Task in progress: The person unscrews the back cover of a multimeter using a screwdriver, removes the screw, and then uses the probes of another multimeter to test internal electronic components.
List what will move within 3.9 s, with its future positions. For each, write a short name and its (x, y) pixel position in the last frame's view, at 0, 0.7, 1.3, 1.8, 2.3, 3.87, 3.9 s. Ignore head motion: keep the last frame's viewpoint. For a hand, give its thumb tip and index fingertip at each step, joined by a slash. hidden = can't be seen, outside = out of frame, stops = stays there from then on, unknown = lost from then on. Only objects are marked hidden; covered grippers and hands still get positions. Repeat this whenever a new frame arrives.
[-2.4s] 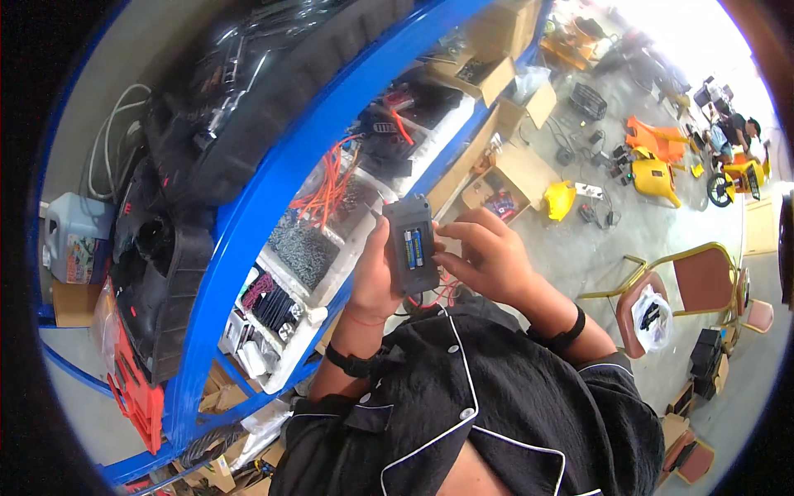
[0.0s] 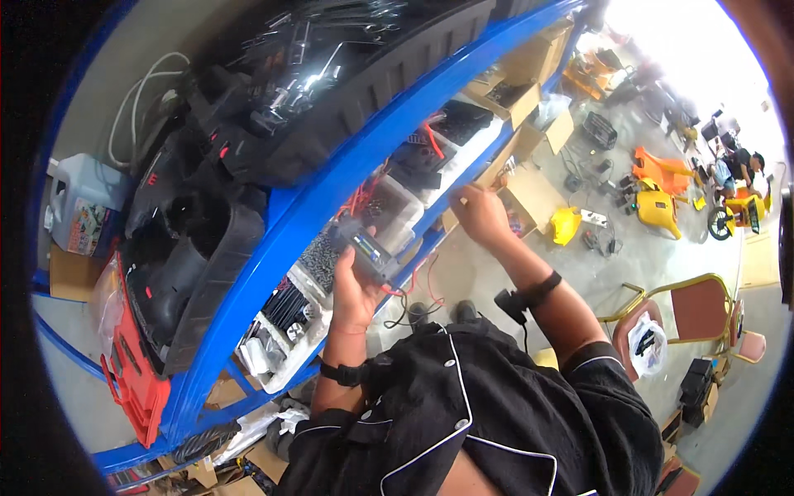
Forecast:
dark gray digital multimeter: (365, 252) (350, 273) (363, 254) (361, 248) (401, 234) (484, 241) (484, 243)
dark gray battery cover: hidden (419, 172) (425, 180) (425, 179) (427, 239) (487, 243) (487, 245)
orange and black screwdriver: hidden hidden (462, 234) (458, 231) hidden (578, 298) (577, 298)
left hand: (347, 245)/(363, 228) (320, 265)/(350, 243) (337, 243)/(364, 225) (332, 230)/(365, 212) (371, 216)/(411, 203) (484, 262)/(501, 233) (485, 263)/(502, 233)
right hand: (454, 201)/(454, 196) (433, 182)/(432, 181) (445, 188)/(448, 195) (439, 182)/(449, 198) (455, 264)/(461, 250) (510, 299)/(514, 292) (510, 299)/(513, 290)

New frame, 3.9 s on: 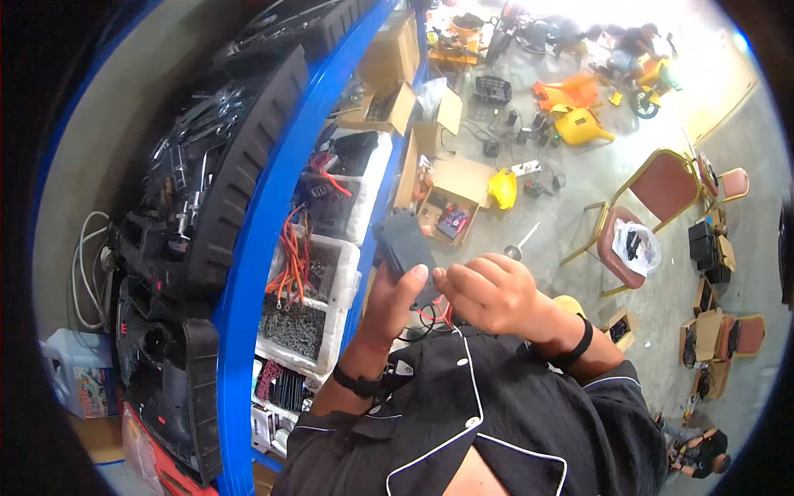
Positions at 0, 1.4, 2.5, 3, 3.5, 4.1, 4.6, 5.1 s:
dark gray digital multimeter: (407, 252) (431, 226) (459, 214) (480, 213) (518, 193) (533, 191) (522, 193) (517, 204)
dark gray battery cover: (411, 252) (433, 227) (462, 214) (482, 212) (520, 193) (535, 193) (524, 196) (520, 207)
orange and black screwdriver: (514, 252) (526, 281) hidden hidden hidden hidden hidden (624, 229)
left hand: (415, 268)/(420, 234) (445, 249)/(447, 207) (458, 212)/(468, 193) (471, 201)/(494, 193) (509, 177)/(531, 177) (527, 176)/(544, 176) (514, 175)/(538, 182) (513, 188)/(533, 195)
right hand: (454, 287)/(450, 278) (500, 243)/(494, 233) (491, 253)/(484, 234) (502, 250)/(495, 228) (533, 253)/(532, 213) (552, 244)/(554, 204) (547, 239)/(556, 199) (706, 259)/(705, 245)

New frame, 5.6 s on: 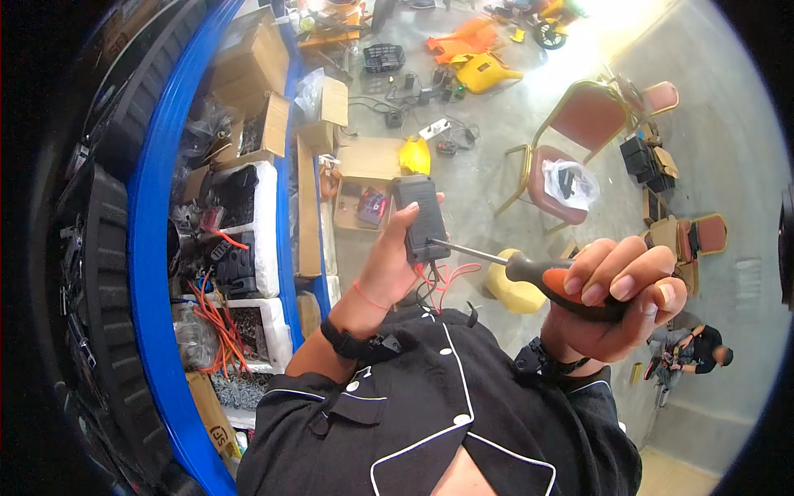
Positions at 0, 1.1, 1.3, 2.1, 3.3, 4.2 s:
dark gray digital multimeter: hidden (404, 225) (395, 229) (374, 216) (356, 210) (363, 220)
dark gray battery cover: hidden (409, 227) (401, 231) (377, 211) hidden hidden
orange and black screwdriver: (543, 273) (500, 229) (498, 236) (494, 248) (477, 234) (474, 236)
right hand: (662, 312)/(652, 292) (523, 238)/(540, 204) (524, 238)/(539, 211) (523, 255)/(532, 237) (498, 237)/(501, 227) (497, 233)/(496, 227)

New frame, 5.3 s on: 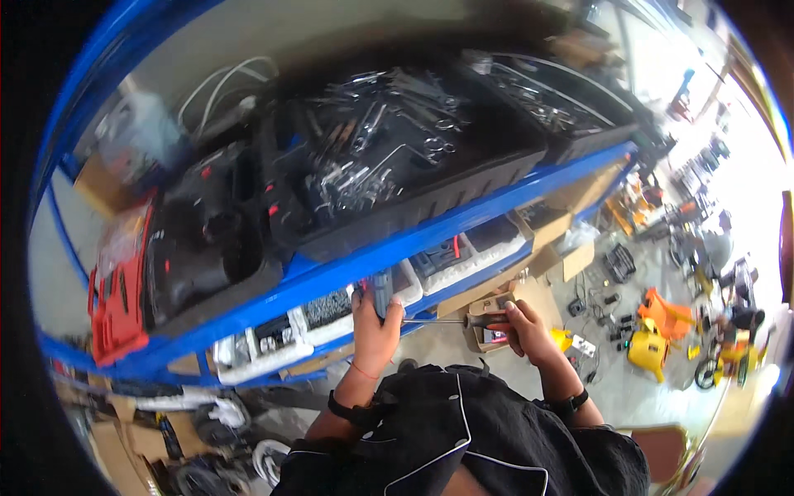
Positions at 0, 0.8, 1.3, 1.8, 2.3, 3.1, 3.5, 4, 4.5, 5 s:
dark gray digital multimeter: (381, 293) (379, 402) (301, 456) (271, 466) (285, 459) (308, 479) outside outside (282, 477) (283, 427)
dark gray battery cover: hidden hidden hidden hidden hidden (310, 478) outside hidden hidden hidden
orange and black screwdriver: (484, 321) (463, 344) (353, 386) (326, 193) hidden hidden hidden hidden (326, 178) (326, 178)
red test probe: hidden hidden hidden hidden hidden hidden (300, 451) (345, 334) (365, 343) (365, 400)
black test probe: hidden hidden hidden hidden hidden hidden (309, 459) (338, 341) (358, 347) (359, 406)
left hand: (396, 304)/(384, 287) (398, 402)/(362, 397) (303, 456)/(294, 446) (272, 471)/(269, 457) (276, 460)/(271, 444) (297, 488)/(285, 457) outside/(301, 480) outside (272, 494)/(262, 464) (266, 440)/(274, 407)
right hand: (504, 313)/(504, 312) (475, 320)/(476, 327) (370, 356)/(366, 344) (362, 214)/(372, 176) (329, 234)/(330, 202) (311, 452)/(316, 468) (325, 456)/(328, 460) (352, 340)/(350, 332) (381, 355)/(368, 347) (386, 412)/(383, 410)

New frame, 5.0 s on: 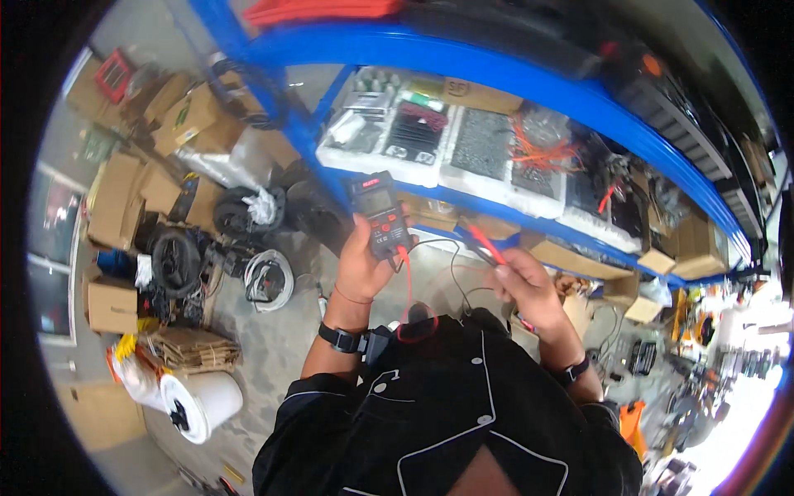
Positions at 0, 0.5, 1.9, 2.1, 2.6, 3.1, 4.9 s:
dark gray digital multimeter: (381, 215) (433, 184) (516, 234) (520, 235) (523, 239) (526, 239) (518, 242)
red test probe: (488, 246) (494, 239) (558, 236) stops
left hand: (351, 214)/(387, 192) (416, 183)/(442, 172) (521, 261)/(530, 235) (526, 263)/(535, 237) (528, 266)/(536, 242) (532, 264)/(539, 241) (525, 268)/(532, 240)
right hand: (499, 269)/(492, 267) (496, 269)/(489, 261) (571, 255)/(570, 241) (575, 257)/(576, 242) stops

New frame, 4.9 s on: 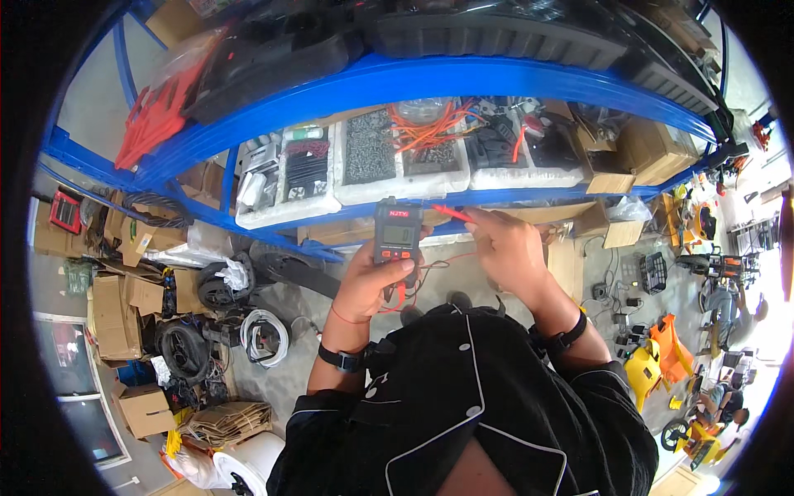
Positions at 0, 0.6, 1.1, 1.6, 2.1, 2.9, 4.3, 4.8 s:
dark gray digital multimeter: (397, 241) (404, 227) (460, 193) (527, 231) (476, 172) (481, 147) (505, 143) (505, 143)
red test probe: (455, 215) (454, 206) (560, 218) (565, 220) (621, 240) (636, 293) (553, 205) (560, 206)
black test probe: hidden hidden hidden (550, 269) (568, 281) (603, 306) (529, 202) (533, 201)
left hand: (410, 265)/(417, 231) (407, 257)/(407, 241) (460, 214)/(470, 223) (528, 247)/(533, 233) (480, 180)/(483, 177) (489, 160)/(473, 134) (527, 211)/(534, 195) (534, 213)/(537, 198)
right hand: (480, 229)/(473, 212) (478, 238)/(470, 218) (558, 237)/(556, 236) (562, 227)/(547, 227) (612, 243)/(605, 242) (624, 300)/(615, 294) (563, 223)/(564, 211) (569, 222)/(570, 211)

